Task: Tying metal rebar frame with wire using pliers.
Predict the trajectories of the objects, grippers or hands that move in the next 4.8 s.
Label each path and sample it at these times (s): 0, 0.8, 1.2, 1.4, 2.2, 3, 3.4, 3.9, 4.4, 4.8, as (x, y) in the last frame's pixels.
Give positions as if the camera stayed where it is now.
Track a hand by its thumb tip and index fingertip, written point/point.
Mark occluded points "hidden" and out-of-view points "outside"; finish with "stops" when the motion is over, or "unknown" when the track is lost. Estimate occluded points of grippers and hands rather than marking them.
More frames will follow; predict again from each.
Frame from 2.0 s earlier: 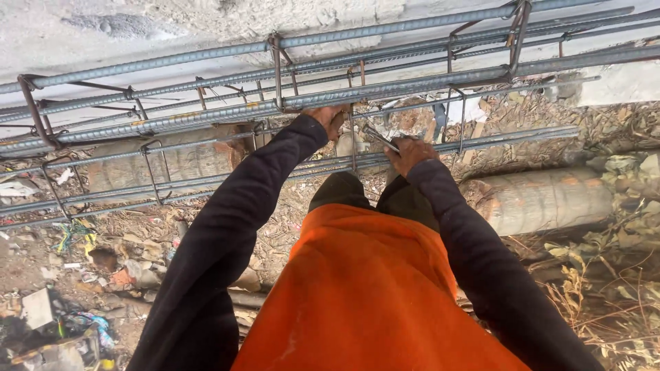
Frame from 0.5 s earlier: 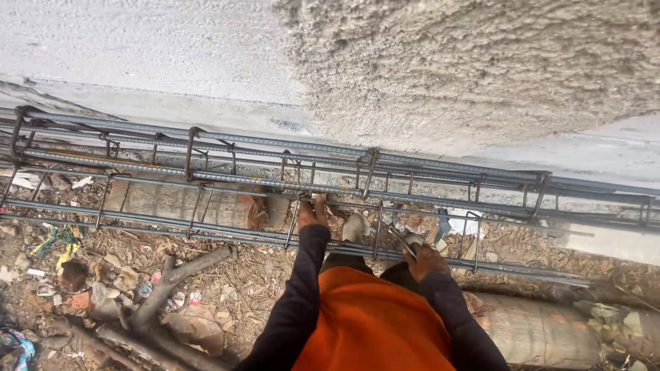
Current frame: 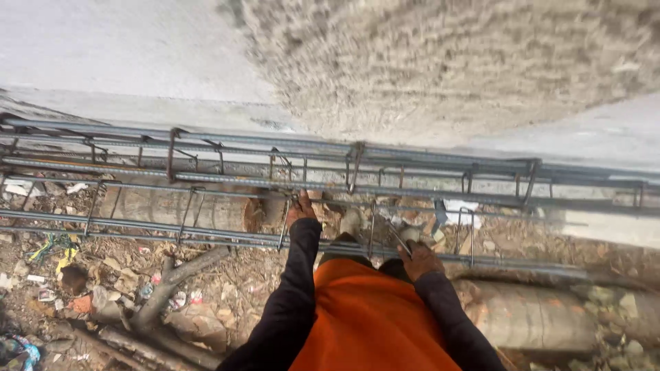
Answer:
pliers with red-orange handles: (403, 245) (398, 253) (420, 246) (403, 242) (404, 236) (406, 239) (408, 235) (407, 233) (423, 243) (403, 237)
left hand: (303, 195)/(305, 206) (303, 204)/(302, 214) (327, 224)/(326, 218) (356, 223)/(359, 213) (364, 228)/(366, 216) (372, 234)/(370, 233) (365, 224)/(373, 213) (371, 222)/(367, 205) (384, 220)/(368, 214) (386, 218)/(372, 214)
right hand: (398, 252)/(407, 246) (394, 252)/(402, 247) (412, 248)/(416, 247) (388, 241)/(392, 238) (385, 235)/(386, 241) (391, 232)/(391, 235) (393, 227)/(393, 230) (391, 229)/(400, 242) (409, 237)/(409, 238) (400, 222)/(397, 223)

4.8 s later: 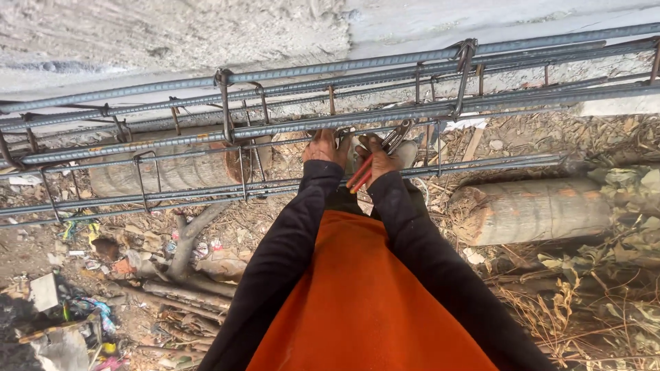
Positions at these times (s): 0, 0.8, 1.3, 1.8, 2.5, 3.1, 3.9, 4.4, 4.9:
pliers with red-orange handles: (378, 155) (403, 165) (394, 198) (395, 157) (434, 164) (400, 151) (397, 184) (421, 206) (598, 290)
short piece of tie wire: (363, 164) (367, 162) (373, 165) (367, 158) (366, 149) (365, 141) hidden hidden hidden
left hand: (349, 138)/(334, 136) (355, 148)/(346, 149) (340, 144)/(344, 130) (354, 149)/(346, 148) (397, 132)/(397, 125) (366, 179)/(370, 173) (365, 142)/(361, 125) (320, 259)/(334, 243) (324, 158)/(316, 151)
right hand: (372, 139)/(371, 140) (392, 160)/(390, 156) (382, 193)/(386, 195) (391, 141)/(390, 144) (423, 154)/(423, 151) (388, 138)/(385, 149) (385, 180)/(378, 181) (421, 196)/(417, 199) (574, 258)/(555, 250)

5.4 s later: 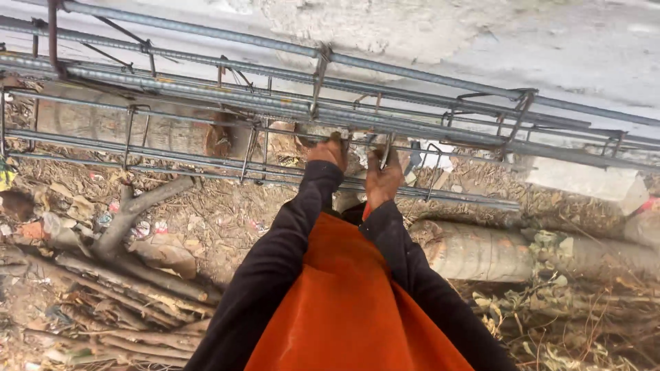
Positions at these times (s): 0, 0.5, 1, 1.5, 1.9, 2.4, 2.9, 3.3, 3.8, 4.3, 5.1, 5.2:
pliers with red-orange handles: (384, 163) (368, 151) (368, 154) (365, 152) (367, 160) (370, 154) (365, 153) (371, 152) (371, 150) (358, 170) (344, 187) (357, 191)
left hand: (342, 144)/(336, 142) (350, 150)/(334, 151) (347, 145)/(336, 154) (348, 150)/(341, 149) (345, 149)/(342, 143) (340, 153)/(343, 146) (320, 152)/(325, 142) (329, 147)/(340, 141) (331, 154)/(340, 145) (335, 144)/(340, 135) (331, 160)/(341, 141) (332, 156)/(341, 142)
right hand: (371, 153)/(378, 148) (360, 140)/(360, 144) (361, 141)/(364, 145) (354, 147)/(356, 142) (354, 142)/(353, 145) (356, 143)/(361, 152) (349, 141)/(354, 149) (354, 144)/(361, 150) (363, 150)/(366, 157) (347, 158)/(346, 154) (335, 165)/(336, 161) (345, 169)/(350, 163)

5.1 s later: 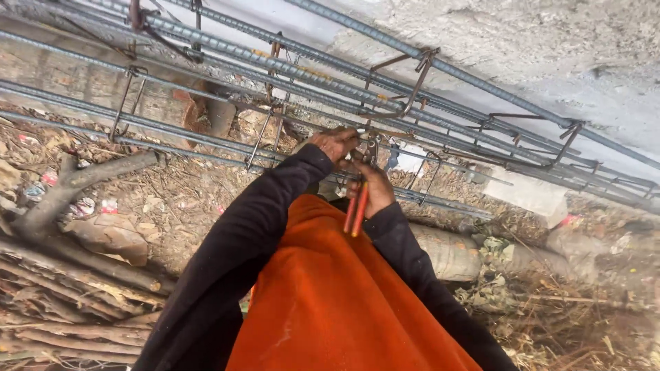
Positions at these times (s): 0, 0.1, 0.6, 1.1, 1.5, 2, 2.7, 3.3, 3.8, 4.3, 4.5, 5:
pliers with red-orange handles: (362, 187) (375, 193) (442, 215) (402, 171) (387, 180) (382, 176) (390, 173) (394, 159) (405, 161) (395, 176) stops
left hand: (345, 158)/(358, 141) (345, 154)/(357, 142) (345, 142)/(362, 128) (345, 140)/(359, 132) (346, 141)/(358, 131) (349, 146)/(360, 135) (354, 142)/(359, 138) (358, 138)/(365, 133) (361, 133)/(364, 130) (356, 140)/(367, 137) (362, 142)/(364, 143) (358, 157)/(373, 140)
right hand: (358, 164)/(355, 160) (368, 170)/(369, 164) (436, 211)/(433, 202) (417, 187)/(409, 180) (386, 184)/(381, 178) (377, 169)/(375, 169) (380, 172)/(392, 177) (403, 174)/(406, 151) (430, 156)/(420, 151) (401, 165)/(406, 177) (414, 162)/(408, 189) (410, 163)/(395, 188)

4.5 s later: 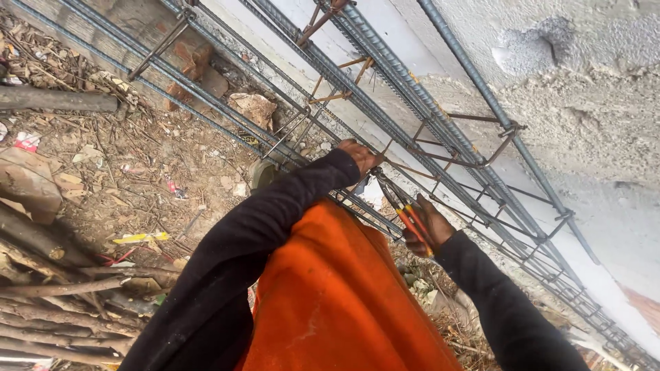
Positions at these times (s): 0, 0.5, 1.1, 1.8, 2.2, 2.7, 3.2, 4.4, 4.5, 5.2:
pliers with red-orange handles: (401, 207) (397, 208) (397, 203) (393, 203) (399, 220) (397, 215) (406, 215) (403, 208) (393, 222) (393, 226)
left hand: (367, 163)/(366, 165) (365, 177)/(386, 166) (397, 203)/(401, 197) (393, 207)/(390, 199) (398, 222)/(411, 207) (400, 217)/(405, 206) (401, 219)/(405, 206) (392, 213)/(407, 202) (387, 217)/(394, 211) (360, 231)/(365, 212)
right hand: (419, 197)/(406, 220) (416, 197)/(396, 215) (433, 246)/(407, 238) (402, 225)/(414, 214) (410, 206)/(399, 221) (412, 209)/(408, 219) (411, 217)/(414, 215) (407, 214)/(412, 215) (405, 219)/(409, 219) (389, 237)/(390, 233)

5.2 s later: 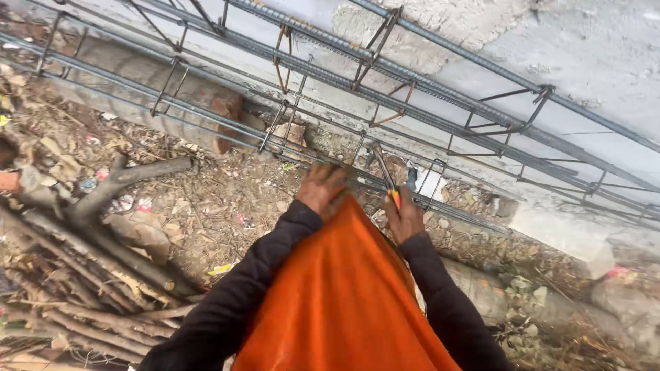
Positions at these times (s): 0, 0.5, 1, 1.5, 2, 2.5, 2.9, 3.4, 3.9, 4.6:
pliers with red-orange handles: (390, 185) (386, 168) (315, 151) (275, 142) (257, 145) (259, 129) (162, 88) (145, 93) outside outside
left hand: (346, 193)/(347, 174) (325, 243)/(327, 231) (232, 253)/(236, 244) (143, 288)/(157, 282) (140, 264)/(152, 260) (126, 261)/(138, 257) (122, 267)/(127, 265) (60, 270)/(71, 268) outside/(9, 273) outside
right hand: (386, 198)/(391, 195) (382, 182)/(386, 176) (304, 154)/(300, 160) (268, 134)/(260, 149) (252, 145)/(248, 157) (254, 132)/(250, 148) (165, 96)/(160, 111) (144, 85)/(138, 104) outside outside

